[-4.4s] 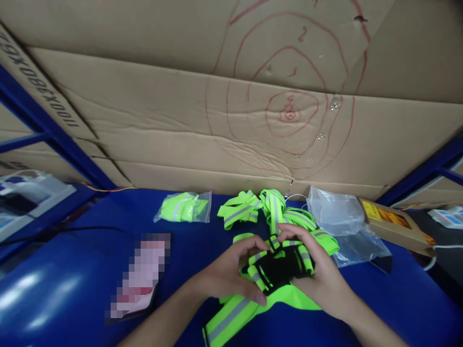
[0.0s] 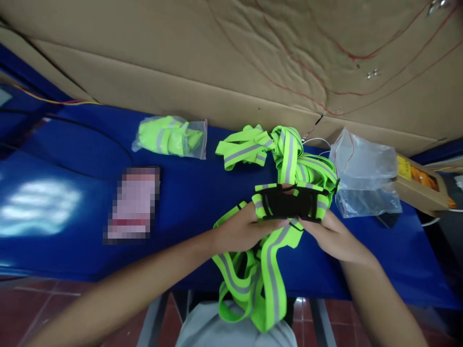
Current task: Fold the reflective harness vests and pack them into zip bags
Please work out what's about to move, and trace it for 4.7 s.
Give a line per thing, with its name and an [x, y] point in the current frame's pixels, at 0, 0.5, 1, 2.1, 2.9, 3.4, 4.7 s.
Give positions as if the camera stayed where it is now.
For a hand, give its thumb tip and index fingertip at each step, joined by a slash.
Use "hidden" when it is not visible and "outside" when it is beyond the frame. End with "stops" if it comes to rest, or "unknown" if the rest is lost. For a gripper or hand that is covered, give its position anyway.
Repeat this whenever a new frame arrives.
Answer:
neon green reflective harness vest: [275, 236] [280, 239] [278, 250] [307, 240] [274, 235] [270, 227] [275, 239]
right hand: [299, 225]/[281, 199] [298, 225]/[299, 205] [307, 233]/[283, 223] unknown

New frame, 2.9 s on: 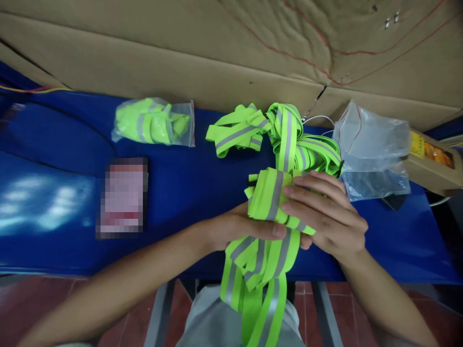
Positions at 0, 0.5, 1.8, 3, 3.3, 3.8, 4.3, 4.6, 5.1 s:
neon green reflective harness vest: [269, 227] [266, 217] [271, 230] [271, 215] [272, 217] [290, 206] [288, 207] [289, 207] [298, 195]
left hand: [289, 235]/[304, 228] [282, 200]/[293, 206] [271, 239]/[289, 177] [286, 211]/[286, 186] [288, 204]/[288, 181] [289, 218]/[290, 181] [295, 237]/[299, 210] [299, 242]/[303, 218] [282, 227]/[285, 183]
right hand: [297, 227]/[277, 209] [324, 206]/[316, 158] [288, 227]/[277, 205] [295, 200]/[294, 163] [276, 201]/[275, 176] [295, 194]/[300, 171] [291, 193]/[301, 172] [284, 195]/[295, 174] [316, 173]/[316, 160]

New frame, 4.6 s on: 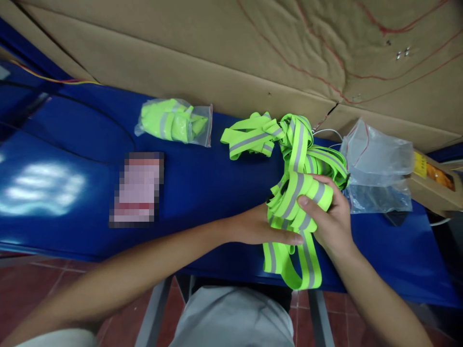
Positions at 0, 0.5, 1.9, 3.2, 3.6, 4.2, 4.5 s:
neon green reflective harness vest: [298, 212] [308, 200] [312, 198] [318, 201] [314, 194] [311, 197] [305, 207]
left hand: [308, 246]/[311, 223] [292, 229]/[295, 189] [290, 185]/[289, 193] [292, 207]/[301, 178] [292, 193]/[283, 199] [293, 204]/[279, 208] [287, 219]/[281, 223]
right hand: [294, 200]/[306, 181] [327, 181]/[326, 170] [333, 180]/[324, 171] [341, 181]/[332, 181] [334, 182]/[341, 167] [328, 183]/[330, 171] [297, 200]/[305, 179]

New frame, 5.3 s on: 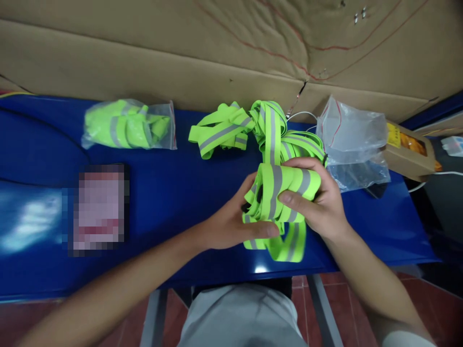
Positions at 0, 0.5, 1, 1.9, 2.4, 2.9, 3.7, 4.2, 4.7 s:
neon green reflective harness vest: [281, 200] [274, 211] [272, 219] [283, 205] [286, 231] [252, 202] [252, 196] [253, 196] [262, 209]
left hand: [283, 228]/[277, 173] [289, 241]/[286, 198] [289, 234]/[283, 213] [287, 234]/[289, 206] [284, 252]/[286, 229] [252, 228]/[277, 174] [263, 209]/[271, 170] [265, 216]/[267, 194] [262, 269]/[281, 186]
right hand: [277, 199]/[286, 167] [261, 224]/[267, 182] [262, 227]/[273, 202] [287, 201]/[289, 170] unknown

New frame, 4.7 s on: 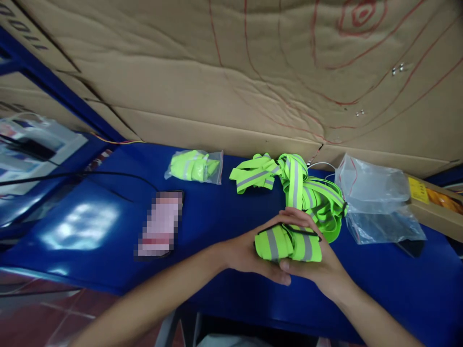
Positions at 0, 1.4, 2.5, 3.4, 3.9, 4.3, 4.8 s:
neon green reflective harness vest: [288, 244] [430, 218] [330, 223] [311, 231] [303, 234] [309, 251] [304, 233]
clear plastic zip bag: [374, 183] [227, 220] [250, 223] [252, 221] [253, 221] [257, 227] [254, 226]
left hand: [288, 299]/[305, 226] [213, 279]/[213, 293] [286, 266]/[291, 208] [298, 263]/[292, 207] [284, 251]/[305, 222] [296, 269]/[299, 218] [296, 259]/[292, 212]
right hand: [282, 264]/[287, 211] [403, 222]/[406, 204] [322, 224]/[324, 203] [300, 236]/[302, 220] [295, 242]/[302, 216] [303, 255]/[312, 232] [291, 244]/[303, 221]

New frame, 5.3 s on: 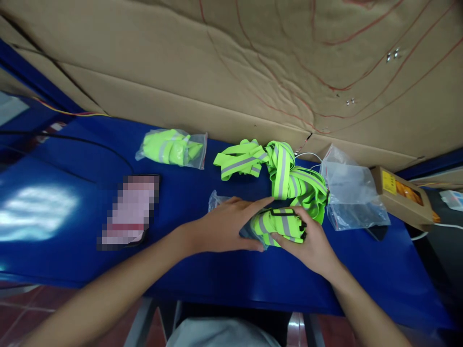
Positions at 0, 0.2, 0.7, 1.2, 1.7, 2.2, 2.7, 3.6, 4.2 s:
neon green reflective harness vest: [279, 226] [286, 221] [293, 234] [284, 229] [303, 224] [284, 223] [283, 224] [279, 238] [272, 249]
clear plastic zip bag: [237, 219] [238, 222] [237, 217] [242, 230] [246, 223] [237, 219] [235, 232] [241, 247] [241, 258]
left hand: [266, 253]/[274, 200] [265, 251]/[268, 201] [267, 262]/[277, 201] [275, 267]/[271, 190] [277, 264]/[274, 192] [260, 234]/[266, 204] [271, 242]/[259, 213] [278, 255]/[280, 213] [287, 252]/[279, 218]
right hand: [272, 235]/[280, 215] [280, 227]/[292, 208] [286, 245]/[290, 217] [276, 244]/[284, 215] [289, 230]/[300, 208] [278, 232]/[288, 213] [274, 238]/[289, 200] [271, 233]/[275, 220] [274, 241]/[277, 224]

